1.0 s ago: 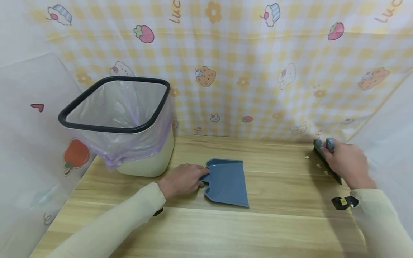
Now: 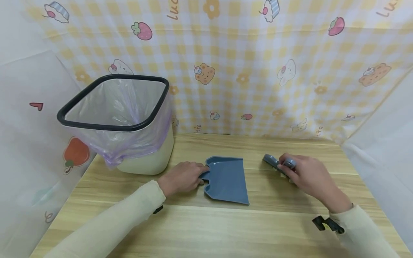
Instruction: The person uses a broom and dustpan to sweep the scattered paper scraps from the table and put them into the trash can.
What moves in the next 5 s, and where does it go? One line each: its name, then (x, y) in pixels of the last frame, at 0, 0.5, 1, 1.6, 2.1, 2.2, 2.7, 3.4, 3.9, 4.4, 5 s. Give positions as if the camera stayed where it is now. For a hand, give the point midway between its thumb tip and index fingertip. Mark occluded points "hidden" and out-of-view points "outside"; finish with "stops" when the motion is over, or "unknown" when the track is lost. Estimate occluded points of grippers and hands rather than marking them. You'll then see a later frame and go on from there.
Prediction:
blue dustpan: (226, 179) (226, 179) (226, 179) (226, 180) (226, 180) (226, 179) (226, 179) (225, 179) (226, 179) (227, 181) (225, 171)
blue hand brush: (278, 166) (266, 176) (293, 185) (276, 170) (290, 178) (286, 181) (265, 175) (248, 169) (254, 163) (269, 174) (269, 178)
small pale yellow paper scrap: (260, 181) (260, 181) (260, 181) (260, 181) (260, 181) (260, 181) (260, 181) (242, 182) (234, 179) (235, 180) (235, 171)
small pale yellow paper scrap: (267, 186) (267, 186) (267, 186) (267, 186) (267, 186) (267, 186) (262, 185) (244, 185) (234, 182) (235, 183) (234, 173)
small pale yellow paper scrap: (275, 190) (275, 190) (275, 190) (275, 190) (275, 190) (275, 190) (262, 189) (245, 187) (237, 184) (237, 186) (238, 177)
left hand: (203, 176) (203, 176) (203, 176) (203, 177) (202, 177) (202, 177) (202, 177) (202, 177) (202, 178) (204, 177) (199, 168)
right hand: (278, 168) (265, 178) (291, 175) (277, 160) (288, 166) (283, 168) (258, 162) (247, 157) (258, 151) (272, 161) (270, 161)

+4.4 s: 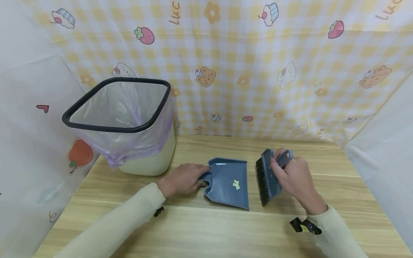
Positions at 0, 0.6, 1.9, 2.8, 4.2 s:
blue dustpan: (228, 183) (226, 172) (178, 110) (102, 93) (100, 84)
small pale yellow paper scrap: (236, 181) (235, 172) (190, 106) (115, 91) hidden
small pale yellow paper scrap: (236, 184) (234, 175) (190, 109) (117, 94) hidden
small pale yellow paper scrap: (237, 187) (238, 178) (195, 111) (121, 95) hidden
left hand: (205, 178) (200, 169) (143, 116) (66, 105) (62, 96)

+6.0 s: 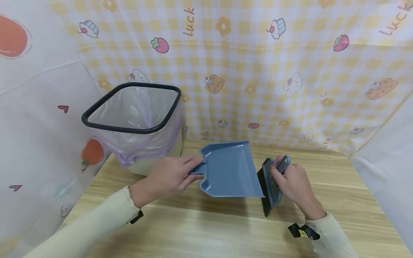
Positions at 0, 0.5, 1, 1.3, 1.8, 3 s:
blue dustpan: (228, 170) (232, 184) stops
blue hand brush: (271, 184) (271, 184) (270, 184) (270, 184) (270, 184) (245, 183)
left hand: (201, 169) (208, 179) (212, 181) stops
right hand: (272, 169) (272, 169) (272, 168) (272, 169) (273, 169) (243, 197)

